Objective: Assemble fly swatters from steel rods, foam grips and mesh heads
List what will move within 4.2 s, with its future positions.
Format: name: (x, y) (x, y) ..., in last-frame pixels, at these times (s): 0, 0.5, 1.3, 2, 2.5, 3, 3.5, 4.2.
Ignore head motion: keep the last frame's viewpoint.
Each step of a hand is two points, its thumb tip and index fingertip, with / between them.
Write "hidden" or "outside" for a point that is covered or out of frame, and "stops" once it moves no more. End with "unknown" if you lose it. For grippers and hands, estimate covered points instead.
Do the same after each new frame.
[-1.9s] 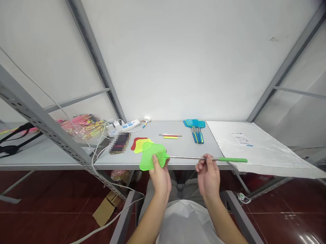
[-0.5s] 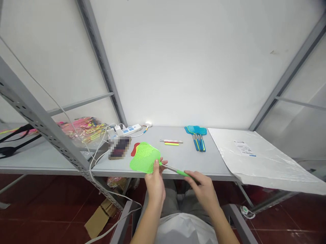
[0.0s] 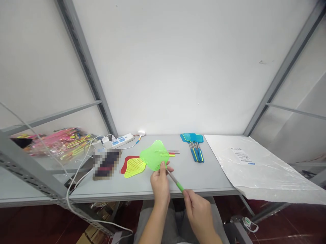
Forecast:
green fly swatter: (167, 170) (197, 141) (195, 143) stops
yellow foam grip: (171, 156) (171, 156) (171, 156) (171, 156) (171, 156) (171, 156) (169, 158) (173, 164)
left hand: (164, 162)/(171, 169) (194, 143)/(197, 144) (194, 148)/(198, 148) (192, 148)/(195, 147) (172, 158)/(175, 156) (170, 161)/(171, 154) (169, 163)/(171, 157) (169, 166)/(170, 165)
right hand: (184, 194)/(181, 196) (202, 147)/(202, 147) (197, 148)/(198, 149) (195, 149)/(195, 149) (189, 165)/(186, 163) (187, 164)/(185, 164) (178, 151)/(177, 153) (168, 149)/(167, 150)

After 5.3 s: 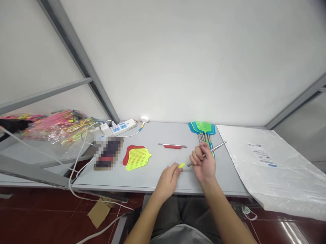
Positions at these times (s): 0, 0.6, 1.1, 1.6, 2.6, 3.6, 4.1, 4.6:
yellow foam grip: (178, 169) (173, 151) (177, 158) (181, 155) (180, 156) (157, 153) (136, 160) (155, 161)
telescopic steel rod: (209, 152) (187, 136) (193, 146) (185, 141) (184, 148) (151, 138) (130, 146) (164, 150)
yellow mesh swatter head: (138, 158) (138, 158) (138, 158) (138, 158) (138, 158) (138, 158) (146, 160) (165, 165)
left hand: (180, 168)/(183, 173) (176, 149)/(179, 153) (184, 156)/(184, 155) (184, 155)/(185, 155) (182, 157)/(182, 161) (160, 152)/(163, 155) (134, 155)/(139, 153) (160, 159)/(162, 160)
right hand: (202, 146)/(201, 146) (176, 139)/(174, 141) (188, 137)/(183, 145) (180, 136)/(178, 139) (181, 134)/(185, 147) (172, 157)/(173, 140) (151, 176)/(144, 163) (162, 175)/(164, 157)

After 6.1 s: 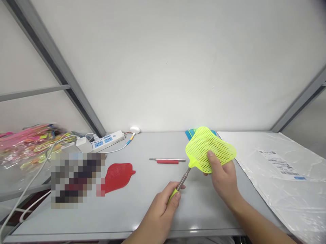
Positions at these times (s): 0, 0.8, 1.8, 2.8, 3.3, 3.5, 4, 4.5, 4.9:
yellow foam grip: (172, 197) (171, 192) (150, 182) (164, 184) (174, 189) (174, 190) (169, 189) (174, 193) (179, 194)
telescopic steel rod: (183, 179) (184, 177) (177, 168) (183, 171) (187, 175) (187, 175) (183, 169) (189, 175) (191, 175)
yellow mesh swatter head: (209, 150) (210, 147) (212, 150) (217, 150) (213, 146) (213, 147) (249, 130) (211, 144) (213, 143)
left hand: (179, 192)/(183, 187) (180, 185)/(185, 187) (144, 167)/(154, 163) (160, 171)/(169, 178) (182, 186)/(183, 182) (182, 186)/(185, 180) (176, 184)/(179, 186) (181, 188)/(185, 183) (186, 187)/(192, 184)
right hand: (208, 150)/(204, 154) (203, 149)/(205, 154) (198, 156)/(201, 165) (201, 157)/(205, 173) (191, 160)/(193, 168) (191, 161)/(194, 172) (222, 143)/(220, 150) (201, 155)/(189, 153) (198, 159)/(189, 171)

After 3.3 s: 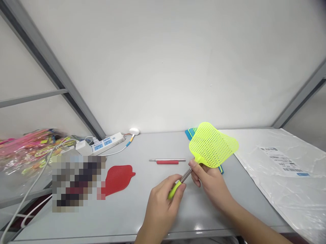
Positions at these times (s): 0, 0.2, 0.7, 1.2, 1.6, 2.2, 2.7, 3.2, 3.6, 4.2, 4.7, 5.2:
yellow foam grip: (174, 190) (174, 191) (168, 190) (174, 194) (178, 195) (185, 177) (179, 190) (189, 188) hidden hidden hidden hidden
telescopic steel rod: (186, 176) (186, 176) (183, 170) (188, 175) (190, 176) (171, 158) (162, 178) (170, 179) (173, 185) (176, 189) (179, 184) (168, 183)
yellow mesh swatter head: (212, 145) (212, 146) (248, 128) (210, 143) (211, 142) (150, 126) (129, 155) (134, 160) (133, 165) (141, 170) (133, 164) (92, 169)
left hand: (182, 187)/(182, 183) (182, 187)/(184, 181) (176, 185)/(178, 187) (181, 189)/(185, 184) (186, 188)/(192, 185) (175, 166)/(179, 162) (137, 161)/(150, 154) (152, 167)/(162, 164) (158, 176)/(166, 180) (163, 180)/(173, 185) (162, 175)/(172, 174) (132, 171)/(142, 172)
right hand: (190, 160)/(192, 169) (190, 161)/(194, 173) (220, 142)/(219, 149) (200, 155)/(187, 153) (196, 159)/(187, 172) (179, 179)/(177, 181) (172, 192)/(180, 202) (179, 188)/(185, 199) (181, 188)/(185, 206) (176, 189)/(184, 209) (177, 188)/(181, 199) (182, 188)/(186, 200)

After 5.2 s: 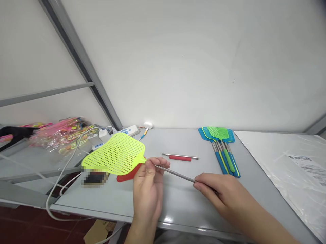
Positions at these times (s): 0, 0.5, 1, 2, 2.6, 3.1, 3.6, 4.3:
yellow foam grip: hidden hidden (283, 205) (310, 192) outside (321, 165) outside hidden
telescopic steel rod: (183, 177) (180, 172) (177, 166) (172, 154) (195, 157) (200, 163) (216, 172) (229, 172)
yellow mesh swatter head: (116, 154) (111, 143) (82, 133) (70, 121) (81, 141) (72, 164) (93, 162) (130, 162)
left hand: (150, 161)/(159, 163) (166, 163)/(175, 168) (129, 144)/(134, 146) (137, 140)/(146, 143) (153, 146)/(156, 140) (134, 157)/(142, 151) (123, 158)/(136, 148) (138, 160)/(145, 152)
right hand: (197, 183)/(200, 195) (194, 180)/(195, 188) (216, 183)/(216, 185) (245, 178)/(243, 179) (275, 169)/(272, 162) (295, 173)/(303, 172) (281, 172)/(285, 177) (272, 171)/(276, 177)

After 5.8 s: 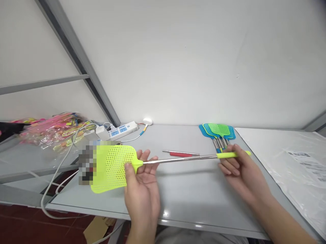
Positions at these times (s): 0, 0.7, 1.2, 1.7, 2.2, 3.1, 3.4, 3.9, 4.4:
yellow foam grip: (233, 155) (217, 170) (197, 185) (194, 185) (237, 147) (229, 146) (227, 145) (228, 151) (225, 149)
telescopic steel rod: (181, 159) (187, 169) (170, 170) (175, 170) (223, 132) (224, 137) (224, 138) (224, 140) (221, 139)
yellow mesh swatter head: (114, 167) (149, 171) (138, 153) (148, 149) (208, 114) (218, 126) stops
left hand: (128, 162)/(139, 153) (158, 165)/(162, 153) (148, 156)/(151, 149) (160, 153)/(163, 149) (191, 165)/(194, 161) (201, 175)/(205, 169) (203, 175)/(206, 169) (202, 176)/(206, 172) (203, 176)/(207, 174)
right hand: (234, 147)/(227, 153) (223, 155)/(216, 167) (198, 190)/(192, 181) (199, 189)/(193, 183) (241, 151)/(233, 146) (230, 149)/(233, 152) (229, 149)/(229, 155) (230, 153)/(227, 151) (228, 155)/(224, 152)

